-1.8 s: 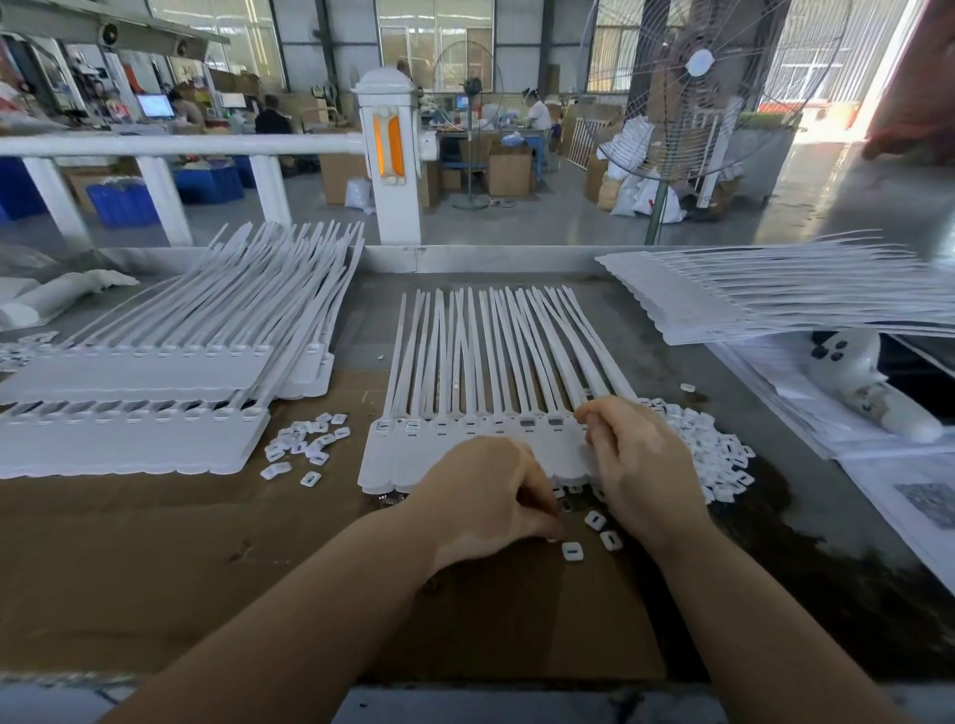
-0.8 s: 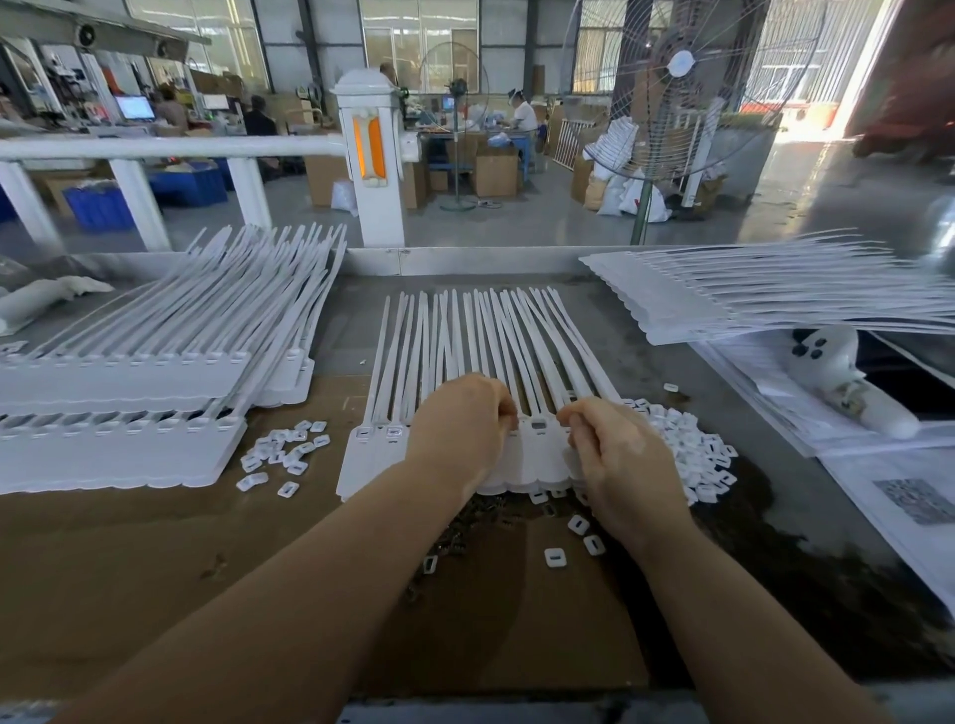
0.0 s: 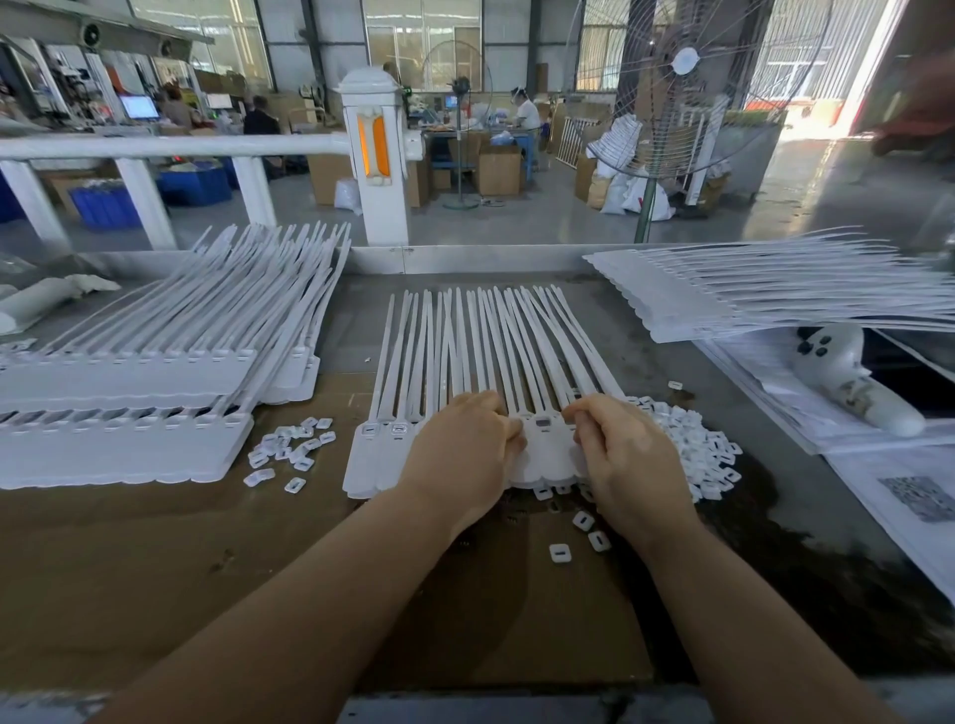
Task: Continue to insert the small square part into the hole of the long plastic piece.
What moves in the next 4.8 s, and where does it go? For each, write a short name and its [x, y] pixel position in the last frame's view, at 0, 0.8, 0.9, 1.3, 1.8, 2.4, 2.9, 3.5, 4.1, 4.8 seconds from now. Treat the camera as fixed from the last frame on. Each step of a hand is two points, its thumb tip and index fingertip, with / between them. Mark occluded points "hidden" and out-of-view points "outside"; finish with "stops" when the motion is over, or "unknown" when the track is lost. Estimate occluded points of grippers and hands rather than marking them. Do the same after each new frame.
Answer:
left hand: [530, 419]/[527, 413] [595, 465]/[610, 425] [649, 478]/[652, 415] [674, 482]/[646, 404] [401, 405]/[399, 397] [410, 412]/[396, 393] [418, 420]/[396, 390] stops
right hand: [578, 413]/[565, 418] [630, 377]/[594, 379] [665, 362]/[626, 363] [692, 343]/[649, 338] [553, 471]/[537, 468] [548, 475]/[542, 475] [542, 392]/[538, 394] [550, 404]/[539, 408] [547, 400]/[538, 401] [554, 421]/[550, 423]

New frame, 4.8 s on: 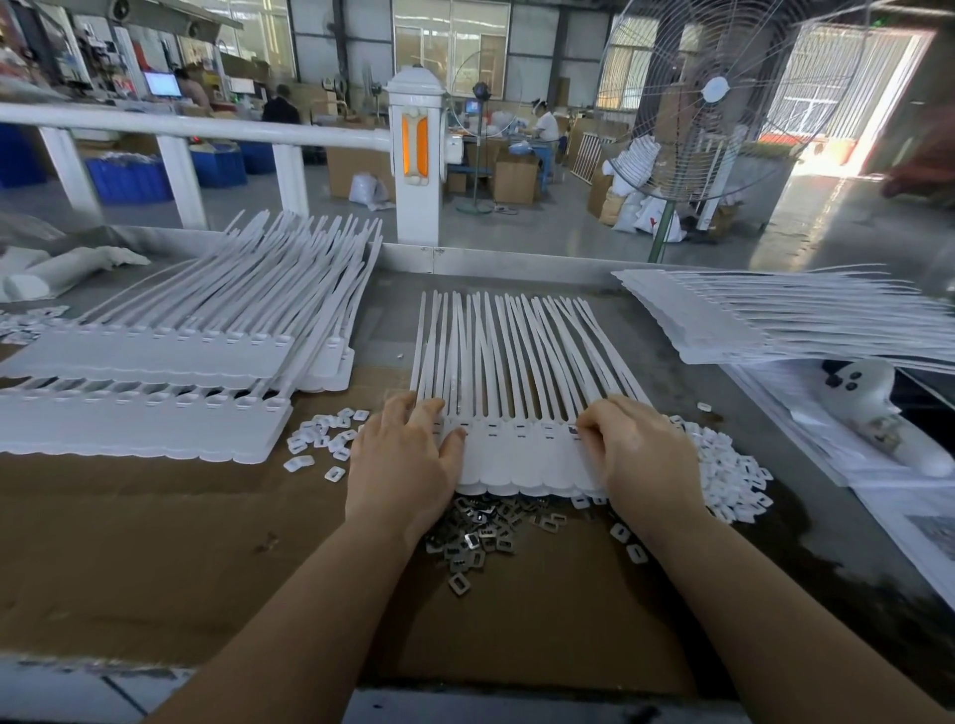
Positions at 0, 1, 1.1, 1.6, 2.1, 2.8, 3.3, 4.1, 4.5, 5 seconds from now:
small white square insert: [619, 533] [619, 533] [619, 533] [619, 533] [611, 482] [602, 424] [598, 423] hidden hidden hidden
right hand: [591, 432]/[587, 433] [603, 418]/[571, 411] [602, 414]/[576, 408] [607, 505]/[590, 501] [607, 500]/[618, 501] [606, 418]/[597, 415] [606, 414]/[593, 417] [661, 442]/[605, 426] [652, 444]/[621, 448] [630, 517]/[606, 503]

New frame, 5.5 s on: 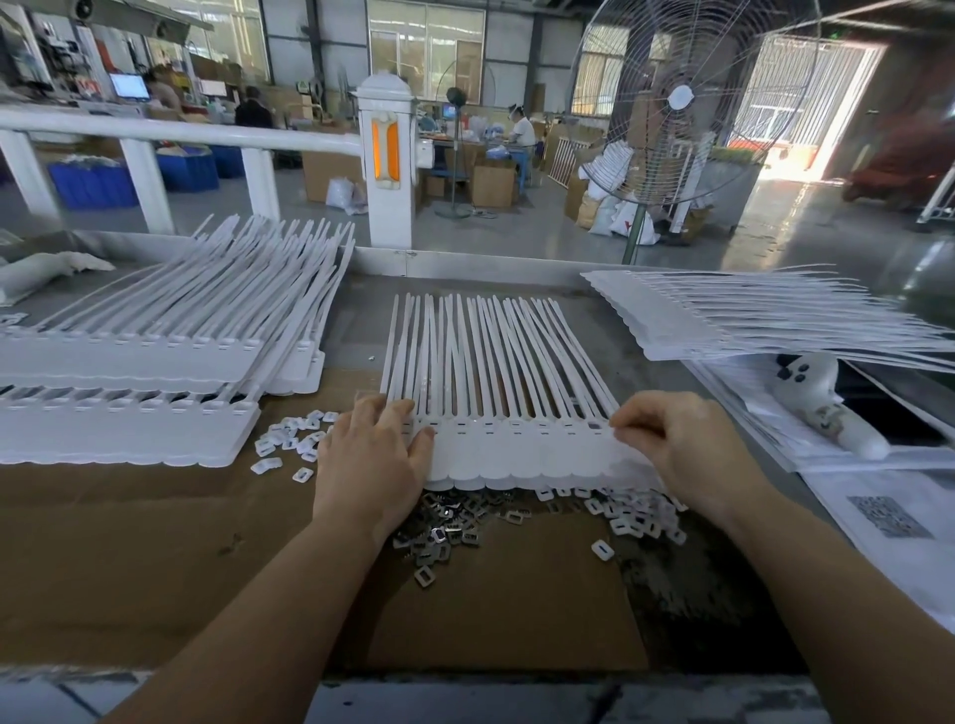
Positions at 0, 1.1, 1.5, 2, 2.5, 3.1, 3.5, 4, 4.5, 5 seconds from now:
small white square insert: [601, 549] [601, 549] [601, 549] [596, 544] [605, 468] [634, 412] [625, 416] [619, 417] stops
right hand: [613, 427]/[606, 425] [619, 446]/[589, 419] [623, 429]/[594, 417] [580, 547]/[576, 535] [596, 475]/[594, 475] [636, 407]/[633, 408] [630, 405]/[622, 410] [621, 410]/[615, 413] [619, 415]/[614, 417] [616, 419]/[612, 418]

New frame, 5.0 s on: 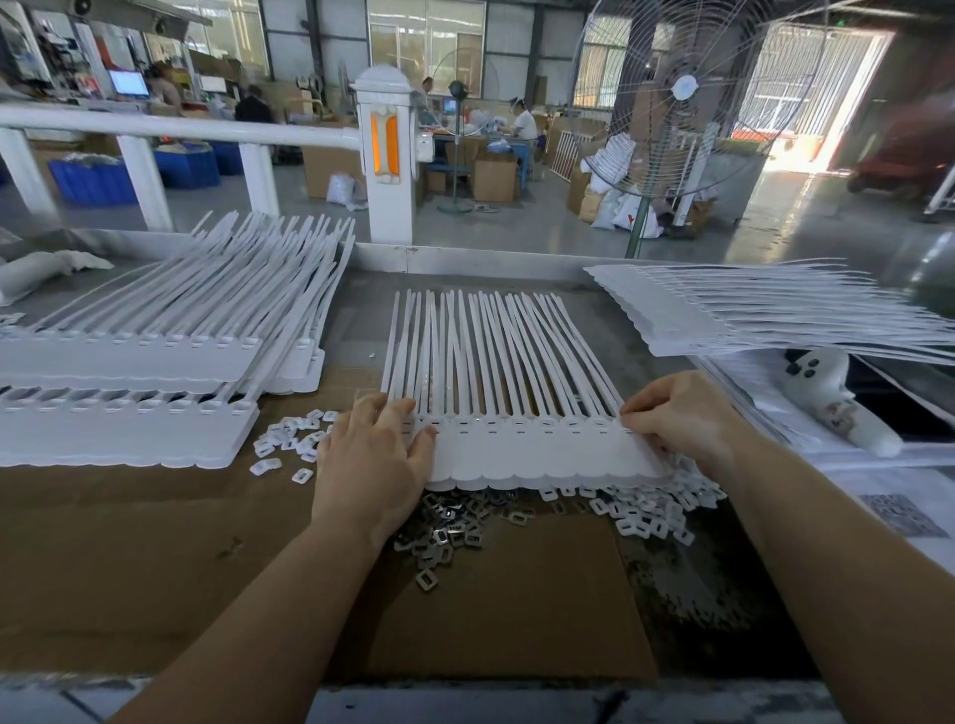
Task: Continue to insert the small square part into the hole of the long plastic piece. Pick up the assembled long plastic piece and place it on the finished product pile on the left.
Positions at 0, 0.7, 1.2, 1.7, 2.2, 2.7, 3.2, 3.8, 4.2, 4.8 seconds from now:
sheet of white plastic seal ties: [122, 400] [122, 400] [122, 400] [122, 400] [122, 400] [107, 397] [110, 396] [111, 396] [108, 399] [215, 372]
left hand: [428, 421]/[406, 388] [426, 419]/[405, 388] [423, 419]/[404, 388] [407, 415]/[404, 388] [395, 409]/[385, 386] [290, 373]/[276, 353] [259, 369]/[227, 353] [235, 365]/[208, 368] [176, 342]/[194, 314] [384, 346]/[371, 342]
right hand: [621, 417]/[617, 415] [635, 416]/[605, 408] [619, 432]/[586, 411] [569, 431]/[546, 420] [573, 433]/[551, 433] [560, 440]/[551, 439] stops

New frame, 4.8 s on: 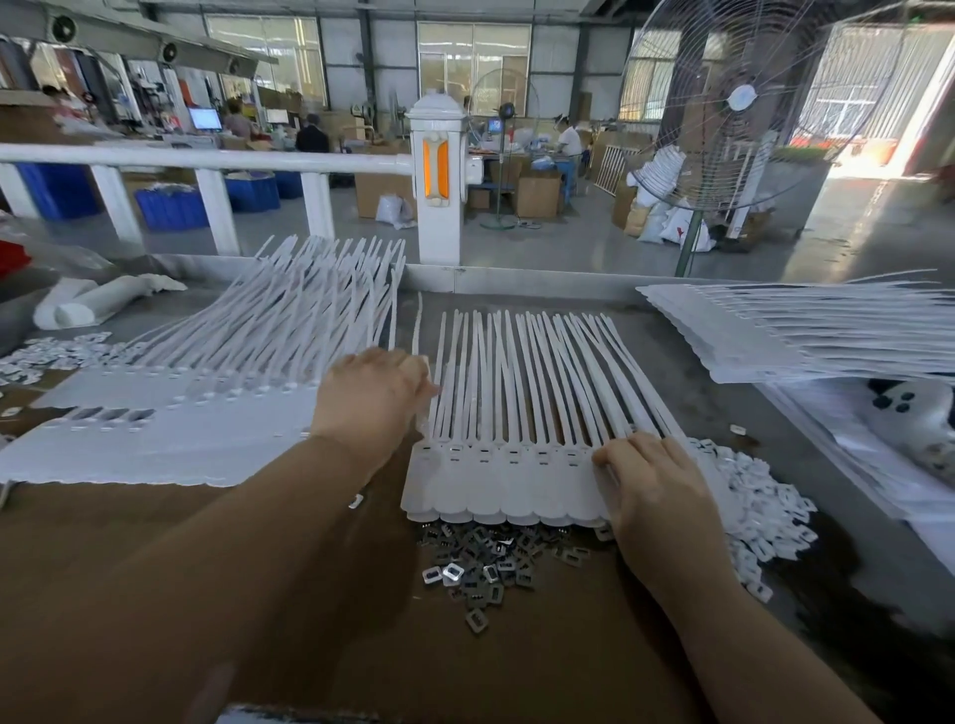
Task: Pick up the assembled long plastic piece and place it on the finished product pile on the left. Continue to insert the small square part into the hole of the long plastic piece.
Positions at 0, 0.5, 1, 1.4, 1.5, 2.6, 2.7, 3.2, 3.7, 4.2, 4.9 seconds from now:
sheet of white plastic seal ties: [276, 397] [269, 391] [252, 378] [323, 331] [379, 319] [561, 440] [571, 445] [584, 454] [558, 454] stops
left hand: [435, 370]/[421, 365] [356, 432]/[350, 373] [302, 396]/[333, 331] [360, 334]/[403, 260] [403, 337]/[445, 264] [613, 489]/[639, 426] [632, 492]/[655, 437] [609, 447]/[611, 431] [427, 422]/[429, 407] [435, 434]/[439, 425] [467, 453]/[458, 450]
right hand: [611, 472]/[606, 472] [611, 467]/[606, 472] [613, 479]/[605, 474] [621, 475]/[613, 463] [621, 473]/[611, 459] [746, 436]/[732, 413] [736, 433]/[721, 414] [703, 445]/[679, 425] [620, 483]/[602, 458] [619, 467]/[604, 463] [618, 466]/[605, 456]

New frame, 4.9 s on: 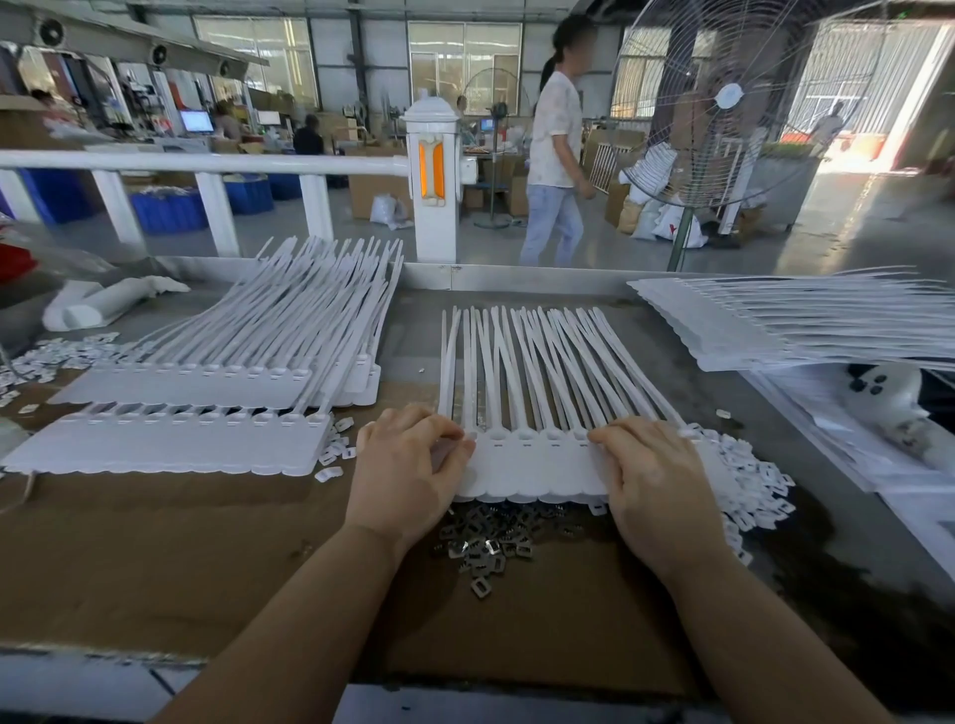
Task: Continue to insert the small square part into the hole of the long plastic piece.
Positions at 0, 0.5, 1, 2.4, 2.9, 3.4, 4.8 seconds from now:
left hand: [469, 438]/[460, 436] [468, 439]/[461, 432] [468, 438]/[464, 428] [469, 435]/[462, 427] [469, 435]/[462, 428] [468, 437]/[461, 429] [589, 519]/[592, 506]
right hand: [610, 446]/[598, 439] [625, 464]/[601, 442] [626, 465]/[601, 443] [625, 466]/[602, 442] [623, 461]/[602, 441] [624, 469]/[602, 442] [609, 459]/[599, 446]

